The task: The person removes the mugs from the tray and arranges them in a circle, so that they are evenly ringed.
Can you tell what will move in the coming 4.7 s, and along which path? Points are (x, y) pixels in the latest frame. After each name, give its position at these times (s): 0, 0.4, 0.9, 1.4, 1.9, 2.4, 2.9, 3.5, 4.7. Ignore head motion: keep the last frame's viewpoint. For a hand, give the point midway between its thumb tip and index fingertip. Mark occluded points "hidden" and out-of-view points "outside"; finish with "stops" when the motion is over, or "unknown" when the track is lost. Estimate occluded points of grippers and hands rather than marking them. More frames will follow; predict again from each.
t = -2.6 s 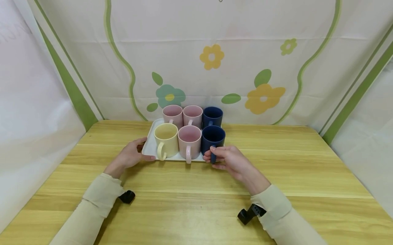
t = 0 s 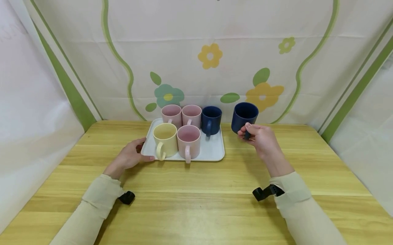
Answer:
dark blue mug: (244, 118) (248, 117) (254, 121) stops
right hand: (244, 126) (249, 126) (256, 128) (258, 130) (257, 128) (257, 125) (266, 123) (242, 126) (193, 152)

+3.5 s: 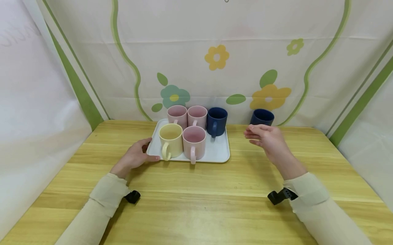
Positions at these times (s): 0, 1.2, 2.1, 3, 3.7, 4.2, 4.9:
pink mug: (194, 142) (194, 142) (194, 141) (195, 141) (198, 140) (214, 136) (233, 133)
right hand: (249, 128) (198, 153) (185, 153) (189, 151) (197, 150) (211, 144) (229, 140)

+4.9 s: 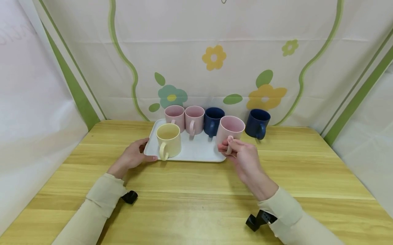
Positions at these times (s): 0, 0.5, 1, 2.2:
pink mug: (230, 133) (242, 132) (242, 133) (241, 127)
right hand: (226, 139) (236, 138) (235, 137) (229, 130)

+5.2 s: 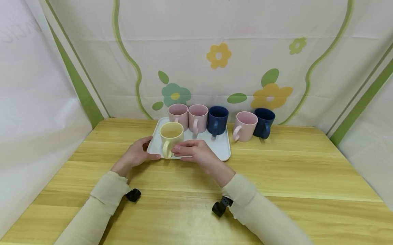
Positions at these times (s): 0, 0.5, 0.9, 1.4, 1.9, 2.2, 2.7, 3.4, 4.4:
pale yellow mug: (172, 138) (172, 138) (172, 138) (172, 137) (175, 138) (177, 140) (182, 140) (202, 138) (245, 141)
right hand: (174, 148) (168, 148) (165, 149) (160, 150) (171, 148) (178, 150) (186, 147) (210, 145) (261, 151)

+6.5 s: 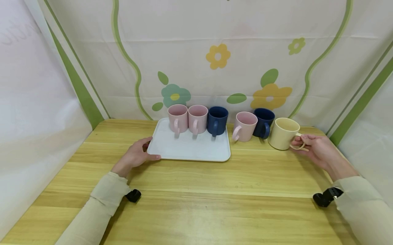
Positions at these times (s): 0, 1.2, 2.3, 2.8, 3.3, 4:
right hand: (300, 138) (302, 128) (250, 116) (225, 120) (217, 127) unknown

